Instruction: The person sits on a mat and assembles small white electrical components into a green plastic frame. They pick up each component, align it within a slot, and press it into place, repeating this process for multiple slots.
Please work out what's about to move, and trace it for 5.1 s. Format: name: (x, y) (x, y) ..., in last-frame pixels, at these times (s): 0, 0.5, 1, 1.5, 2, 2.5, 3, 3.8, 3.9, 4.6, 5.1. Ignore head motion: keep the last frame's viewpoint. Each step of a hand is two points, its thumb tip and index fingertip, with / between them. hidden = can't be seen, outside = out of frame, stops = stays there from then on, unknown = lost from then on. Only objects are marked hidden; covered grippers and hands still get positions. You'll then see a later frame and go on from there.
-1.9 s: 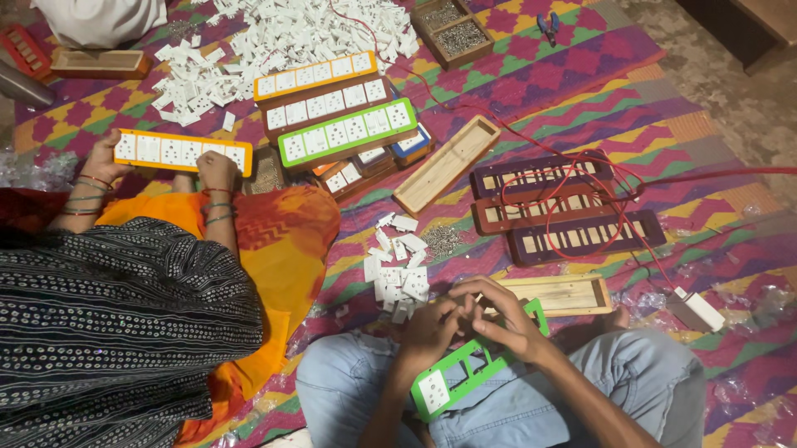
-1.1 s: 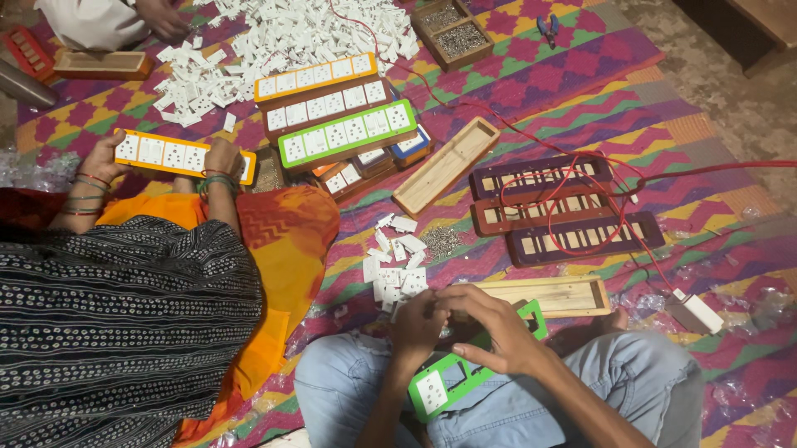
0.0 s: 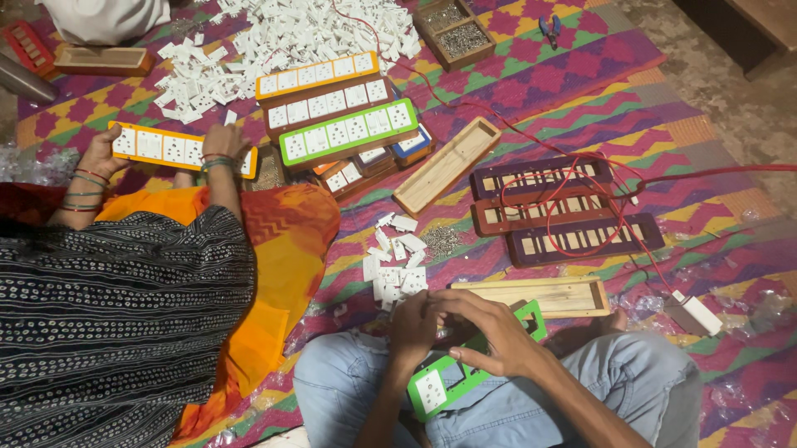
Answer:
green plastic frame: (477, 360) (474, 358) (482, 369) (490, 383) (493, 387) (504, 402) (491, 385) (499, 330) (496, 320) (505, 309) (480, 315)
left hand: (433, 303)/(439, 305) (436, 301)/(438, 304) (443, 308)/(443, 311) (448, 324)/(449, 323) (451, 327)/(451, 325) (463, 332)/(464, 334) (428, 314)/(431, 320) (442, 321)/(440, 310) (441, 319)/(431, 295) (467, 357)/(420, 280) (451, 338)/(437, 318)
right hand: (454, 356)/(437, 305) (452, 355)/(435, 303) (461, 367)/(443, 314) (470, 382)/(451, 326) (472, 385)/(454, 331) (488, 375)/(480, 323) (496, 411)/(465, 361) (496, 320)/(496, 318) (495, 319)/(494, 309) (498, 322)/(496, 318) (491, 311)/(495, 298)

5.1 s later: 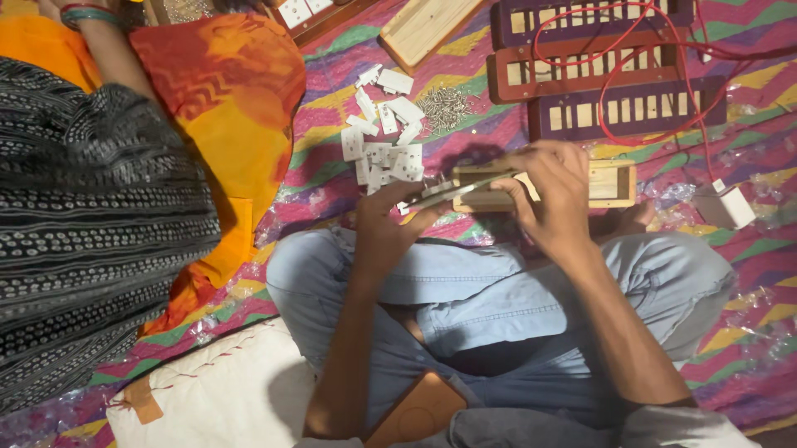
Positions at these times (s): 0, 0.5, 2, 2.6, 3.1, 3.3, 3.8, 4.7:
green plastic frame: (479, 184) (504, 193) (523, 191) (526, 183) (530, 191) (534, 191) (536, 192) (518, 192)
white switch module: hidden hidden (508, 143) (484, 209) (476, 215) (480, 211) (478, 215) (476, 207)
left hand: (442, 209)/(427, 185) (464, 210)/(453, 204) (471, 206)/(475, 184) (448, 207)/(457, 193) (470, 215)/(465, 196) (486, 227)/(472, 194) (482, 222)/(473, 194) (480, 217)/(465, 190)
right hand: (495, 180)/(502, 165) (488, 201)/(463, 175) (502, 155)/(506, 127) (484, 221)/(491, 190) (480, 210)/(492, 195) (481, 207)/(497, 194) (484, 209)/(493, 200) (516, 169)/(521, 164)

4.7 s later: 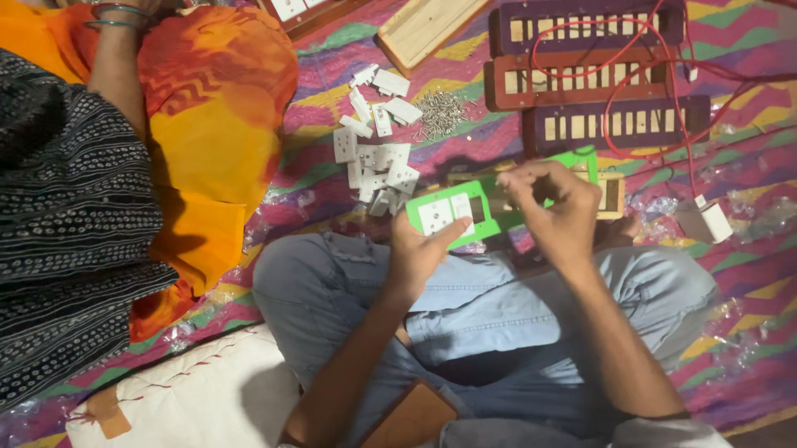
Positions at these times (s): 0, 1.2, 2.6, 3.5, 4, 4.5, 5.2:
green plastic frame: (504, 199) (525, 215) (514, 201) (519, 201) (513, 201) (505, 189) (505, 185)
white switch module: (462, 213) (483, 220) (474, 207) (471, 207) (472, 210) (465, 199) (467, 190)
left hand: (466, 223)/(452, 195) (487, 229)/(475, 206) (477, 216)/(464, 190) (472, 218)/(462, 191) (471, 222)/(463, 192) (467, 207)/(454, 178) (470, 202)/(465, 174)
right hand: (504, 177)/(509, 172) (488, 130)/(489, 118) (518, 186)/(527, 183) (487, 198)/(484, 193) (486, 203)/(488, 193) (475, 187)/(481, 179) (468, 185)/(481, 164)

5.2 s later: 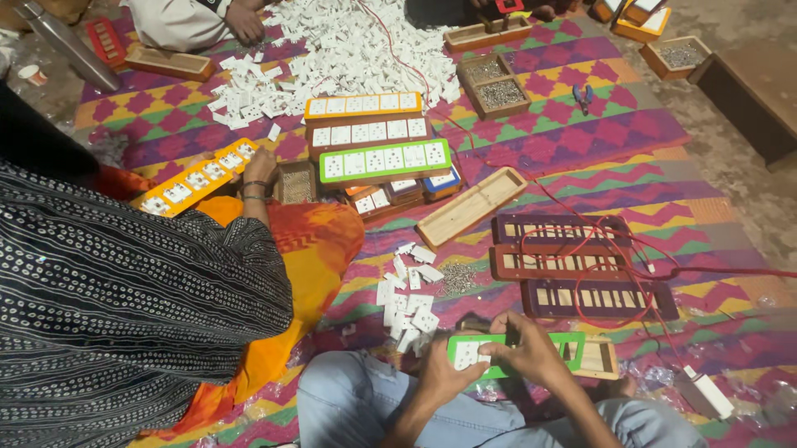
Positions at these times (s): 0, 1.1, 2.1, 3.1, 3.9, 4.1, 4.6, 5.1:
green plastic frame: (516, 353) (518, 360) (546, 376) (501, 336) (432, 259) (427, 266) (435, 265) (453, 282)
white switch module: (483, 355) (468, 358) (479, 372) (453, 355) (428, 348) (429, 348) (443, 339) (458, 345)
left hand: (485, 366)/(480, 340) (468, 367)/(455, 337) (492, 407)/(478, 352) (475, 378)/(445, 338) (397, 336)/(425, 328) (398, 335)/(441, 331) (408, 326)/(450, 321) (424, 334)/(469, 336)
right hand: (483, 350)/(495, 333) (486, 347)/(505, 336) (494, 342)/(507, 350) (535, 320)/(541, 321) (494, 301)/(495, 295) (494, 306)/(494, 299) (498, 294)/(504, 289) (496, 360)/(501, 354)

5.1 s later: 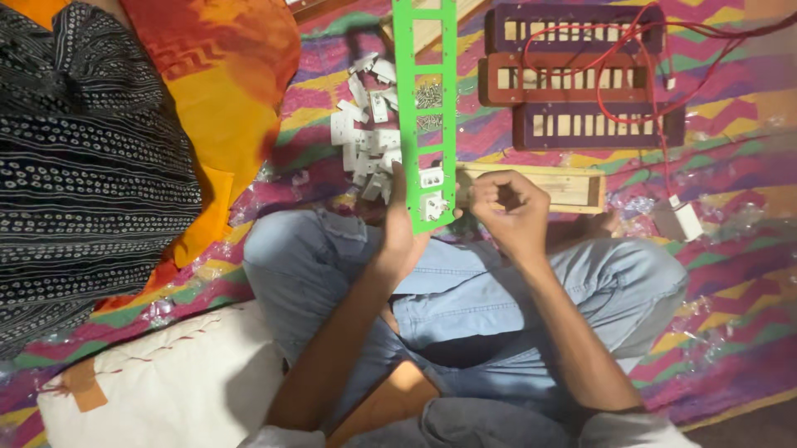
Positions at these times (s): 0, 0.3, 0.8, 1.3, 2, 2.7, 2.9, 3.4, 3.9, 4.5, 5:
green plastic frame: (427, 100) (437, 112) (440, 116) (437, 114) (453, 120) (459, 118) (459, 117) (452, 115) (452, 118) (417, 112) (402, 109)
white switch module: (431, 178) (434, 190) (438, 193) (435, 191) (439, 193) (440, 194) (440, 193) (439, 192) (441, 193) (426, 189) (417, 183)
left hand: (391, 168)/(444, 167) (400, 175)/(446, 174) (401, 179)/(446, 180) (398, 176)/(447, 177) (411, 188)/(438, 188) (417, 190)/(438, 193) (417, 189)/(440, 191) (412, 183)/(447, 183) (408, 183)/(448, 183) (387, 177)/(430, 170) (374, 171)/(429, 167)
right hand: (474, 192)/(479, 185) (464, 201)/(463, 185) (458, 198)/(460, 185) (459, 197)/(463, 185) (459, 201)/(464, 191) (459, 203)/(467, 192) (460, 201)/(467, 189) (457, 200)/(464, 189) (459, 199)/(464, 189) (445, 217)/(447, 179) (430, 228)/(441, 204)

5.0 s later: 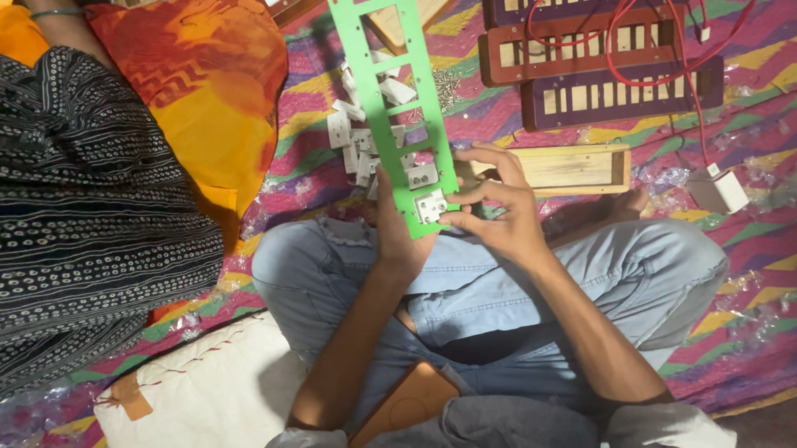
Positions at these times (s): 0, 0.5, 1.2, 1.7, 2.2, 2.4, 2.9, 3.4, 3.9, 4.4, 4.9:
green plastic frame: (398, 100) (409, 95) (415, 95) (410, 97) (451, 88) (428, 86) (396, 107) (390, 112) (395, 106) (420, 94) (434, 109)
white switch module: (422, 175) (427, 176) (431, 179) (427, 180) (448, 168) (449, 173) (425, 186) (421, 194) (424, 187) (434, 177) (440, 189)
small metal screw: hidden hidden hidden hidden hidden hidden hidden hidden (458, 103) (512, 164) (465, 196)
left hand: (377, 168)/(434, 157) (379, 169)/(435, 157) (388, 166)/(440, 158) (382, 171)/(433, 158) (446, 191)/(422, 156) (439, 179)/(422, 150) (433, 182)/(437, 162) (430, 189)/(429, 173) (434, 182)/(434, 163) (447, 171)/(451, 152) (452, 186)/(448, 168)
right hand: (440, 222)/(448, 196) (444, 219)/(461, 173) (447, 216)/(452, 196) (447, 214)/(452, 177) (452, 203)/(469, 148) (466, 197)/(467, 150) (470, 170)/(461, 152) (453, 110)/(455, 97) (460, 100)/(467, 99) (516, 154)/(510, 143) (475, 197)/(475, 195)

